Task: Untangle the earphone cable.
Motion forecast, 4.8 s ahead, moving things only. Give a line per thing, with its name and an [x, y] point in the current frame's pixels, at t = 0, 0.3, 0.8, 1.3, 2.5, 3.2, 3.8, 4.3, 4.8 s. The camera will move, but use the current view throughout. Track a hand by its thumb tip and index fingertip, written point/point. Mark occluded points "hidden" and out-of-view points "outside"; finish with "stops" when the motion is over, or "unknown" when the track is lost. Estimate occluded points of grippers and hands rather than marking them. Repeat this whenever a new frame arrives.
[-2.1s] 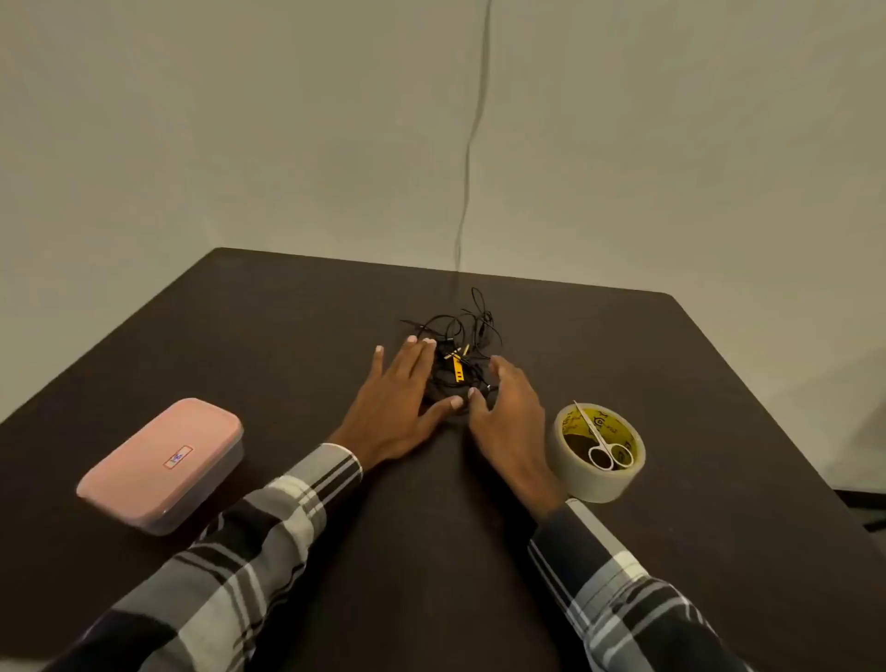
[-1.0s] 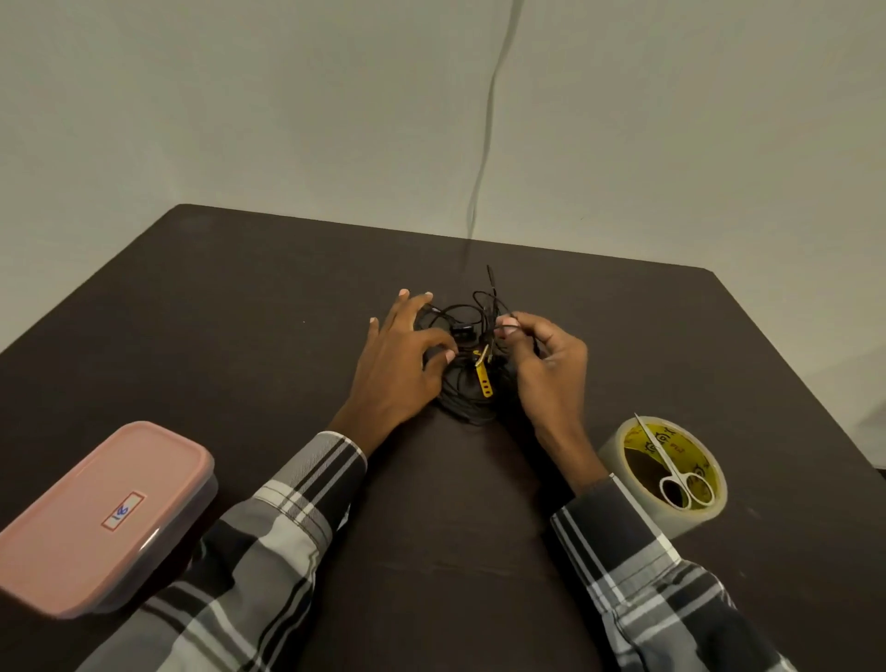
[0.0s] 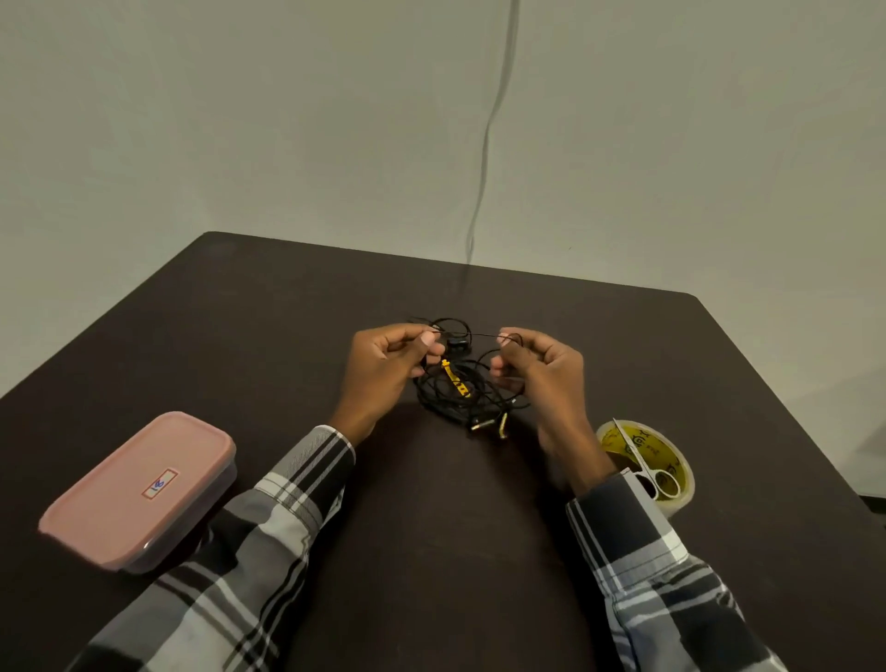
black wired earphones: [485, 363] [502, 377] [507, 321] [487, 315] [498, 349] [487, 347] [480, 348] [490, 358] [475, 328]
left hand: [429, 335]/[437, 333] [444, 335]/[455, 337] [476, 222]/[485, 231] [431, 284]/[433, 293] [497, 395]/[496, 375] [476, 348]/[479, 348] [488, 391]/[504, 325] [473, 299]/[498, 311] [493, 240]/[492, 253]
right hand: [502, 343]/[499, 335] [522, 352]/[522, 351] [554, 321]/[552, 315] [545, 302]/[549, 308] [524, 299]/[524, 310] [505, 325]/[499, 329] [491, 355]/[478, 325] [493, 369]/[484, 338] [488, 331]/[479, 317]

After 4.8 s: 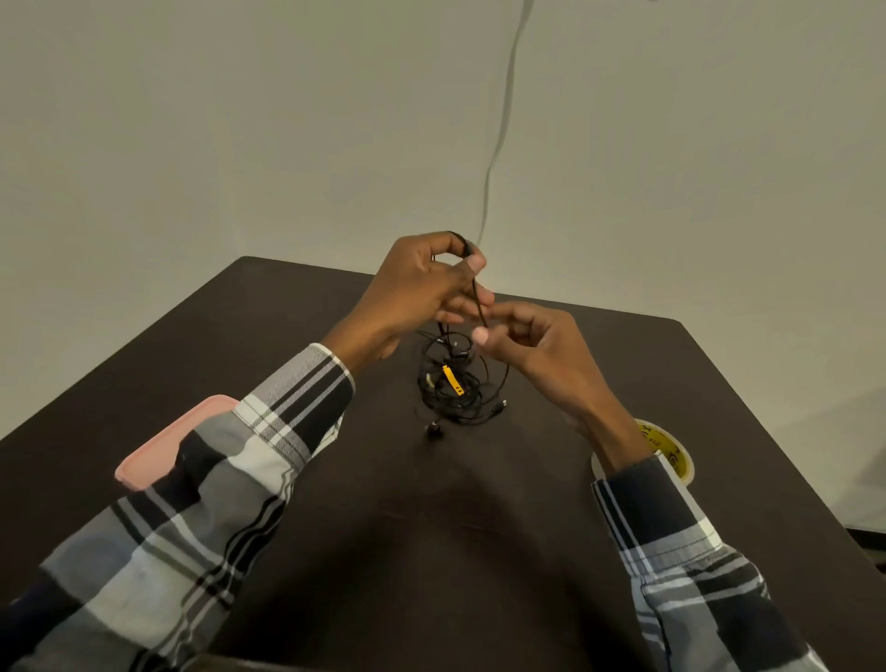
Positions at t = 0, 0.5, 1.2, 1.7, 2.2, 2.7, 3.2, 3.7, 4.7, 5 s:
black wired earphones: [468, 326] [467, 335] [447, 330] [444, 343] [450, 353] [444, 347] [442, 355] [447, 347] [451, 330] [452, 299]
left hand: [483, 257]/[482, 268] [433, 226]/[437, 234] [425, 348]/[411, 343] [422, 349]/[423, 356] [442, 315]/[431, 348] [440, 310]/[425, 330] [443, 301]/[422, 326] [448, 304]/[441, 331] [459, 302]/[445, 326] [435, 299]/[419, 314]
right hand: [479, 329]/[472, 319] [518, 316]/[520, 326] [561, 286]/[560, 285] [553, 288]/[556, 290] [495, 328]/[489, 339] [496, 321]/[506, 315] [482, 351]/[473, 338] [491, 341]/[486, 332] [486, 325]/[481, 315] [512, 321]/[512, 319]

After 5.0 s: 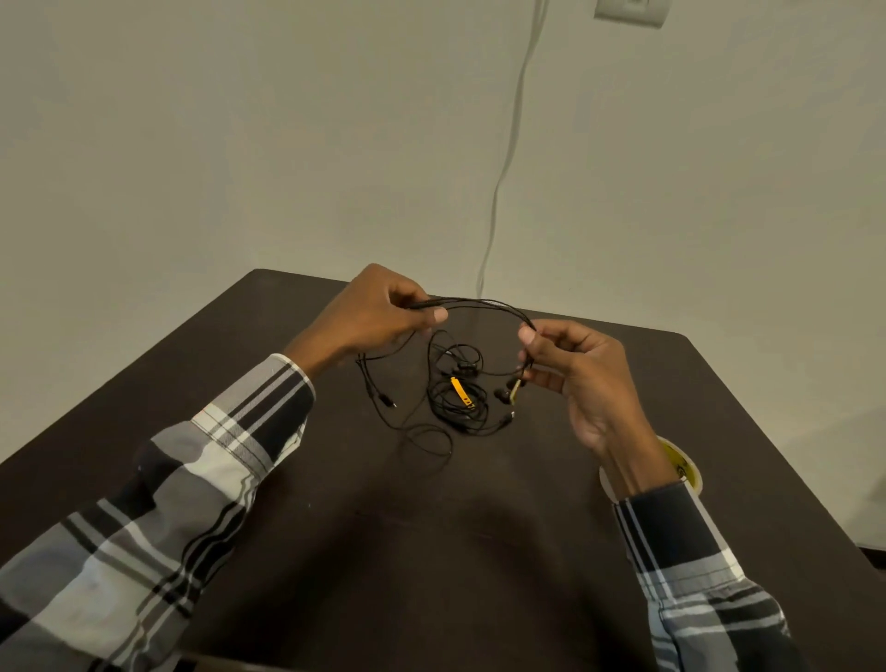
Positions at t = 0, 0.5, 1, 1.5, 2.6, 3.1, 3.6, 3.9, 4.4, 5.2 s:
black wired earphones: [464, 312] [460, 309] [462, 321] [448, 358] [475, 372] [489, 380] [464, 331] [447, 343] [476, 376] [486, 416]
left hand: [447, 312]/[431, 327] [430, 282]/[437, 278] [431, 277]/[437, 273] [437, 339]/[432, 328] [488, 312]/[488, 314] [425, 387]/[437, 346] [444, 241]/[459, 248] [395, 219]/[411, 227] [444, 267]/[440, 262] [370, 253]/[383, 253]
right hand: [522, 334]/[522, 332] [517, 373]/[512, 356] [510, 393]/[502, 371] [518, 363]/[503, 357] [505, 323]/[507, 347] [535, 301]/[522, 317] [550, 299]/[546, 313] [573, 301]/[577, 323] [568, 280]/[560, 302] [598, 281]/[590, 305]

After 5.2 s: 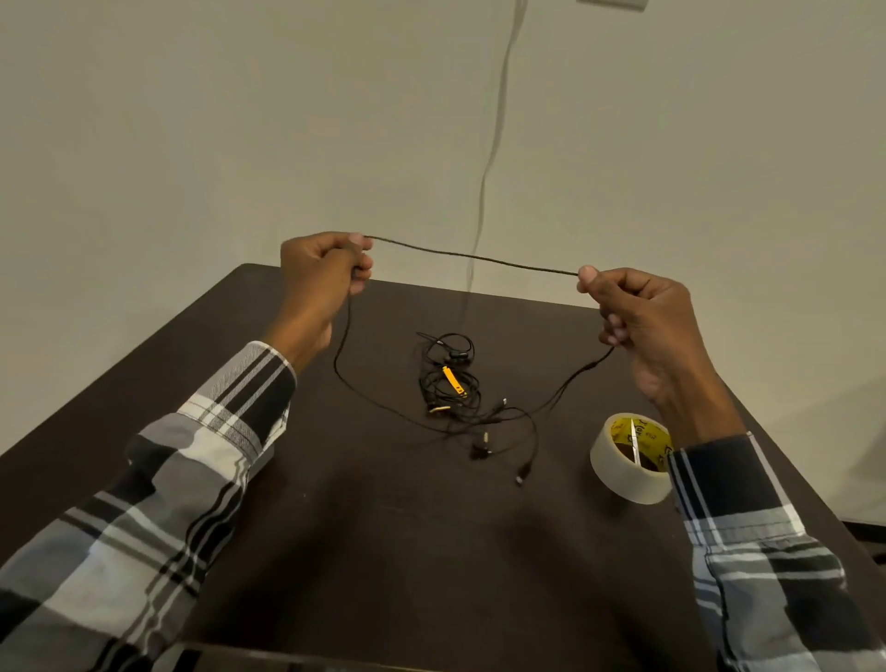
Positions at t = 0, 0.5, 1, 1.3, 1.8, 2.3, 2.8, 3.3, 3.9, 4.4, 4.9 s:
black wired earphones: [478, 402] [504, 400] [474, 259] [446, 269] [494, 332] [475, 270] [472, 280] [508, 302] [465, 280] [503, 284] [499, 254]
left hand: [358, 243]/[371, 242] [481, 263]/[485, 275] [332, 213]/[346, 220] [282, 244]/[299, 245] [502, 308]/[505, 301] [433, 235]/[450, 261] [454, 268]/[457, 296] [518, 287]/[502, 304] [442, 271]/[432, 282] [494, 284]/[477, 291] [437, 251]/[430, 259]
right hand: [584, 266]/[577, 289] [514, 265]/[514, 288] [551, 275]/[547, 296] [580, 270]/[575, 284] [508, 287]/[500, 291] [515, 342]/[514, 340] [543, 326]/[535, 317] [526, 310]/[492, 298] [556, 320]/[538, 319] [536, 284]/[522, 292] [570, 287]/[560, 286]

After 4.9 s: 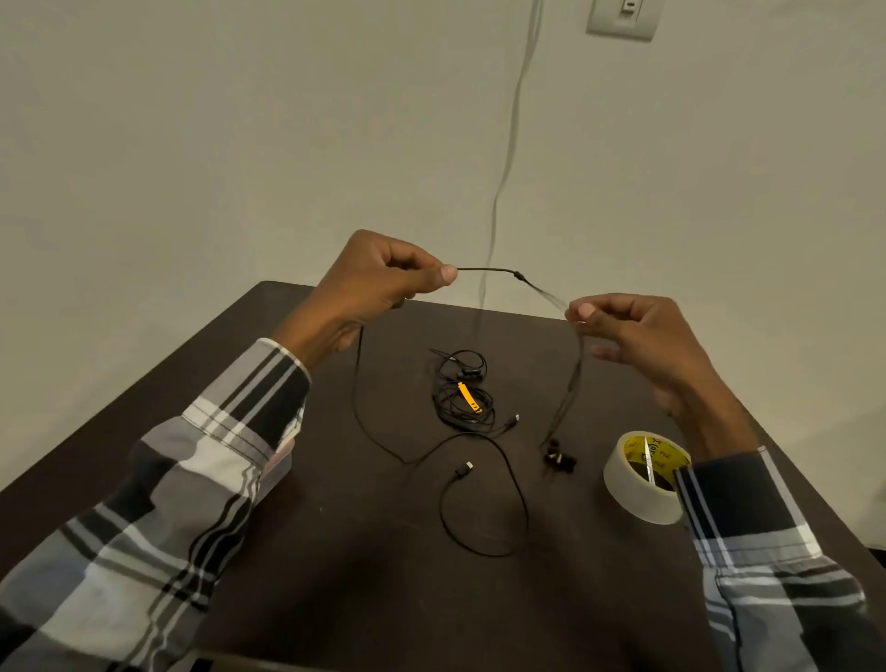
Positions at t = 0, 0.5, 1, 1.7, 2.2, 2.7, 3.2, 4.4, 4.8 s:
black wired earphones: [512, 274] [512, 300] [509, 312] [527, 263] [531, 390] [544, 381] [548, 439] [552, 467] [558, 466]
left hand: [452, 272]/[445, 279] [501, 295]/[491, 307] [459, 279]/[453, 290] [433, 271]/[434, 291] [483, 294]/[479, 313] [441, 281]/[444, 298] [496, 300]/[494, 318] [493, 304]/[499, 329] [499, 322]/[495, 358]
right hand: [582, 306]/[572, 304] [523, 295]/[518, 303] [584, 298]/[581, 285] [631, 250]/[619, 255] [506, 299]/[498, 295] [587, 260]/[576, 261] [499, 324]/[496, 296] [524, 292]/[507, 294] [575, 264]/[558, 273]

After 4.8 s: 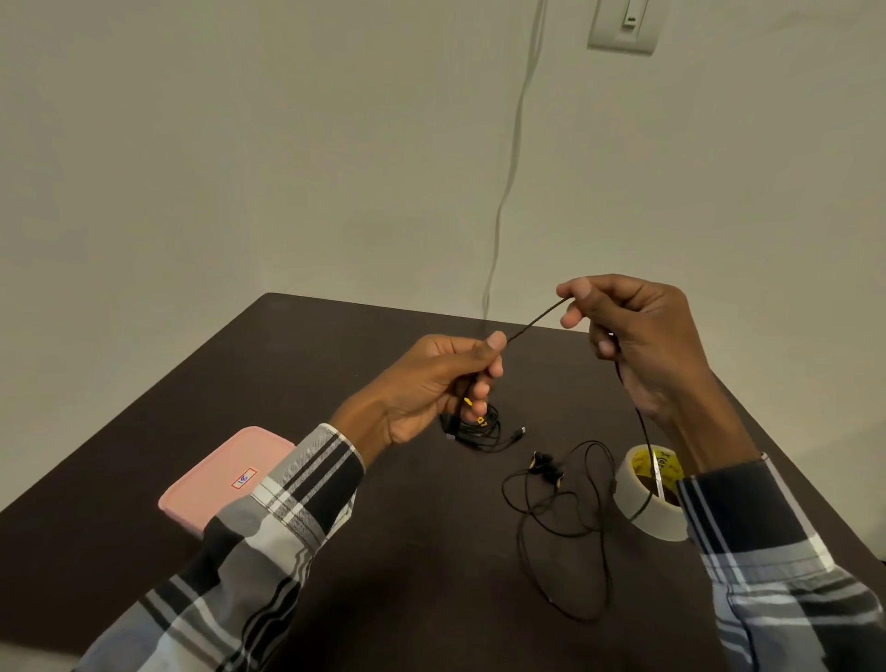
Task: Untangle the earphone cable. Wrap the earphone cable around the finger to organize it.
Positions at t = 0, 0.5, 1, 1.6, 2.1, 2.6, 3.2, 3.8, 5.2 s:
black wired earphones: [568, 485] [570, 483] [549, 485] [560, 476] [561, 458] [552, 448] [531, 474] [559, 453] [549, 456]
left hand: [506, 338]/[502, 375] [522, 334]/[503, 389] [458, 255]/[461, 302] [464, 308]/[478, 337] [496, 357]/[504, 389] [513, 354]/[512, 371] [457, 295]/[468, 305] [482, 384]/[496, 409] [468, 364]/[483, 378]
right hand: [582, 279]/[564, 288] [572, 283]/[556, 300] [469, 389]/[455, 404] [533, 391]/[523, 401] [544, 298]/[540, 313] [525, 318]/[524, 332] [474, 414]/[462, 429] [571, 271]/[552, 300] [522, 335]/[516, 360]

